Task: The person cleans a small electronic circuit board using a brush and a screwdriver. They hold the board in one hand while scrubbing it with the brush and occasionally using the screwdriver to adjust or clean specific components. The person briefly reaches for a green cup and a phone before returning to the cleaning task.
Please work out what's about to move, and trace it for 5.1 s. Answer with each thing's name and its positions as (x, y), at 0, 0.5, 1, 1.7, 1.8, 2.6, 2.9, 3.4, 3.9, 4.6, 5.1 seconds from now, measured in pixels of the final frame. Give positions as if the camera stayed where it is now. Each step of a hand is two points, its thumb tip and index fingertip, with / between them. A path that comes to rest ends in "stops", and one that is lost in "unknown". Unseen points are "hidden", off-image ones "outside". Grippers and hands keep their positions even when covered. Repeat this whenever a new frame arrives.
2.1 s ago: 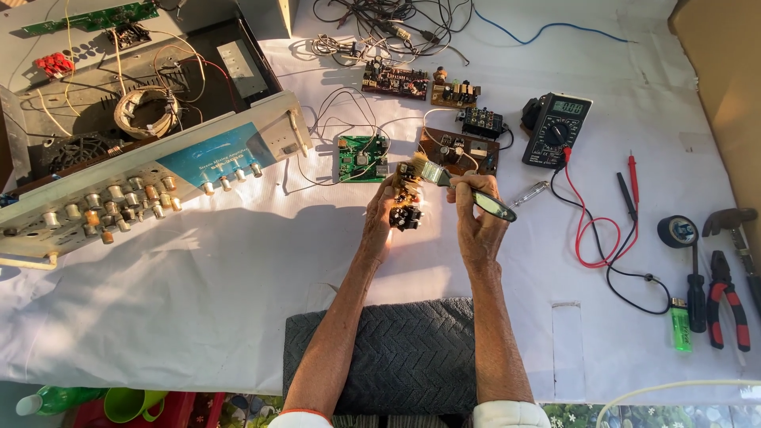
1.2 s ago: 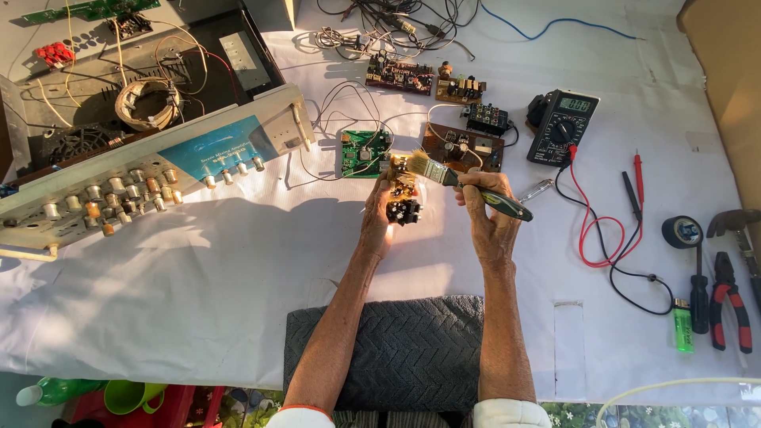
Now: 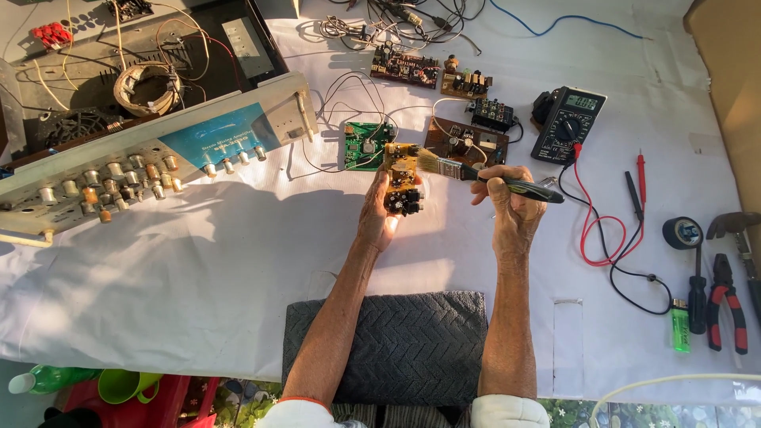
paintbrush with dark handle: (487, 177) (477, 181) (458, 191) (456, 189) (457, 190) (467, 187) (458, 188) (474, 177) (461, 183) (480, 183) (494, 184)
left hand: (381, 174)/(393, 158) (383, 171)/(396, 159) (377, 152)/(391, 147) (370, 162)/(387, 146) (370, 164)/(386, 148) (385, 173)/(388, 156) (383, 174)/(385, 155) (414, 182)/(403, 151) (410, 182)/(402, 154) (401, 178)/(399, 155) (386, 175)/(388, 157)
right hand: (492, 175)/(479, 176) (481, 175)/(469, 178) (445, 189)/(443, 191) (442, 194)/(440, 193) (440, 197)/(437, 195) (458, 180)/(454, 186) (457, 177)/(454, 182) (459, 170)/(462, 173) (461, 173)/(462, 180) (472, 173)/(470, 182) (495, 172)/(487, 181)

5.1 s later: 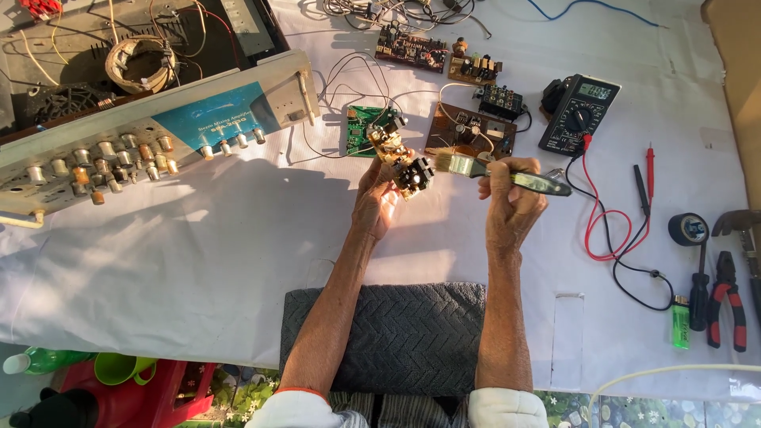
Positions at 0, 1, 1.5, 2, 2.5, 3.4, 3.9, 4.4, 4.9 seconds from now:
small yellow circuit board: (398, 155) (397, 159) (398, 159) (397, 160) (406, 161) (400, 160) (402, 160) (402, 158) (412, 162)
paintbrush with dark handle: (502, 175) (507, 174) (503, 175) (503, 177) (499, 176) (480, 173) (477, 175) (467, 174) (480, 171)
left hand: (388, 162)/(390, 144) (376, 159)/(377, 140) (381, 161)/(380, 137) (374, 163)/(373, 143) (393, 167)/(385, 143) (392, 165)/(375, 134) (392, 166)/(382, 139) (389, 164)/(390, 144) (422, 190)/(410, 153)
right hand: (503, 163)/(494, 172) (510, 162)/(499, 171) (507, 166)/(492, 173) (509, 168)/(493, 172) (505, 168)/(489, 172) (491, 162)/(473, 169) (487, 163)/(468, 171) (466, 165)/(457, 171) (487, 162)/(472, 166)

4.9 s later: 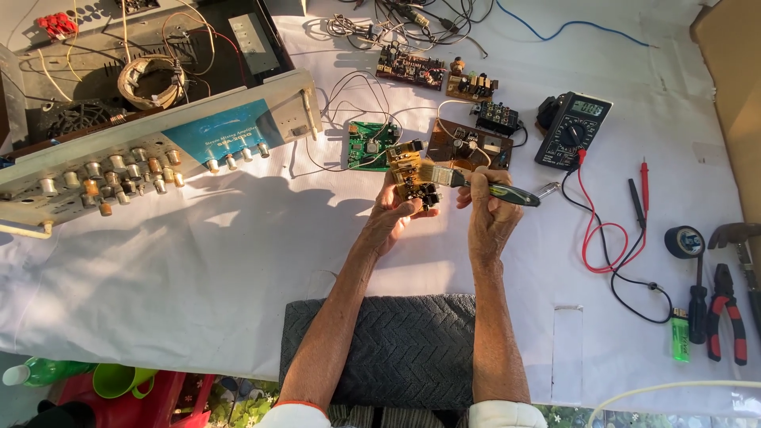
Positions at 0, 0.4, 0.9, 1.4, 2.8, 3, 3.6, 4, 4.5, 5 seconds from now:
small yellow circuit board: (411, 175) (407, 172) (408, 170) (407, 170) (415, 177) (416, 179) (417, 179) stops
paintbrush with dark handle: (477, 183) (468, 180) (456, 185) (465, 185) (478, 183) (473, 184) (489, 187) (475, 192) (483, 189) (482, 187)
right hand: (483, 174)/(469, 178) (458, 174)/(459, 172) (447, 177)/(454, 175) (460, 173)/(463, 180) (478, 171)/(476, 172) (465, 172)/(465, 175) (486, 170)/(486, 175) (459, 180)/(461, 180) (471, 178)/(475, 176) (481, 174)/(481, 174)

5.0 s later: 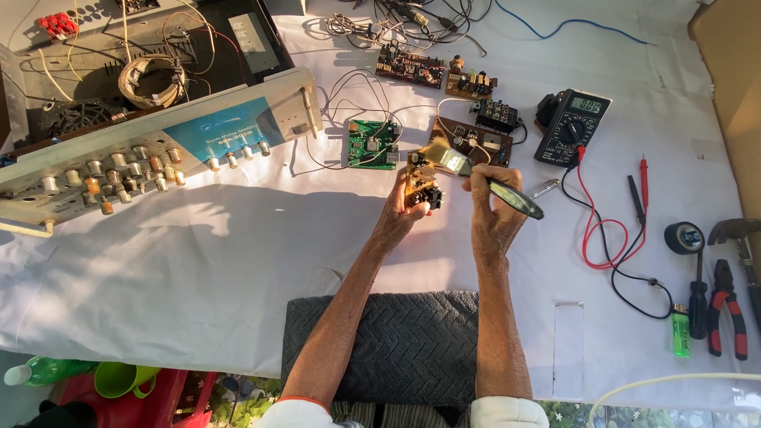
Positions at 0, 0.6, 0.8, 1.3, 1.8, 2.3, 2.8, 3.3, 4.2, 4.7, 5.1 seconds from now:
small yellow circuit board: (421, 181) (415, 175) (419, 175) (413, 171) (408, 168) stops
paintbrush with dark handle: (483, 180) (549, 182) (558, 186) (537, 231) (531, 245) stops
clear-handled tester screwdriver: (540, 191) (540, 191) (540, 191) (540, 191) (540, 191) (516, 194) (460, 172) (439, 157) (469, 169) (465, 168) (460, 167)
left hand: (427, 205)/(417, 164) (425, 200)/(409, 160) (428, 201)/(414, 162) (423, 195)/(403, 158) (419, 191)/(402, 156) stops
right hand: (480, 171)/(481, 171) (544, 173)/(540, 171) (556, 179)/(547, 178) (551, 239)/(525, 225) (539, 205)/(533, 195) (509, 200)/(511, 190) (453, 172)/(454, 159) (463, 150)/(460, 145) (485, 164)/(486, 158) (481, 163)/(484, 159) (475, 163)/(480, 161)

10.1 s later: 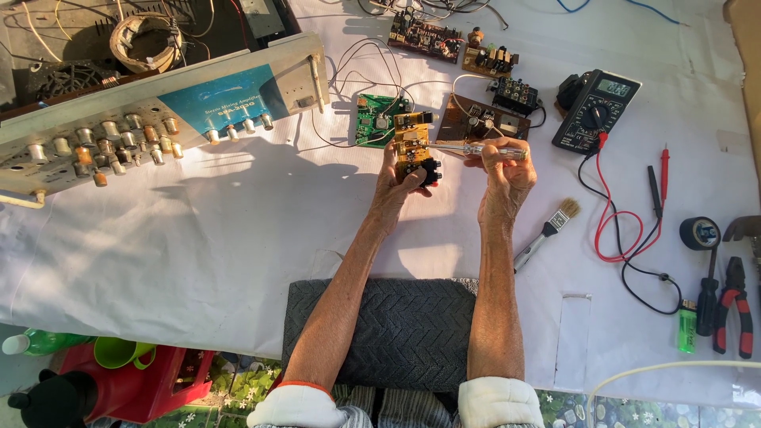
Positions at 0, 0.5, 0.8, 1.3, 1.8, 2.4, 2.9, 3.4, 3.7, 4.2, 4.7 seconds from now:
small yellow circuit board: (415, 149) (414, 147) (415, 147) (414, 148) (414, 146) (410, 144) (408, 141) (406, 140) (403, 139) stops
clear-handled tester screwdriver: (477, 150) (482, 149) (481, 151) (480, 151) (485, 153) (495, 156) (486, 158) (484, 158) (491, 158) (485, 157) (473, 156)
left hand: (422, 169)/(402, 134) (424, 169)/(406, 134) (424, 171)/(404, 136) (422, 169)/(402, 135) (423, 171)/(405, 134) (415, 167)/(400, 134) (394, 151)/(398, 128) (402, 155)/(393, 128) (401, 154)/(383, 128) stops
right hand: (493, 144)/(496, 143) (498, 144)/(501, 142) (490, 144)/(495, 143) (496, 144)/(499, 144) (502, 144)/(502, 145) (519, 143)/(512, 147) (506, 147)/(502, 149) (504, 146)/(499, 150) (512, 147)/(506, 151) (502, 147)/(498, 149) (490, 148)/(486, 150)

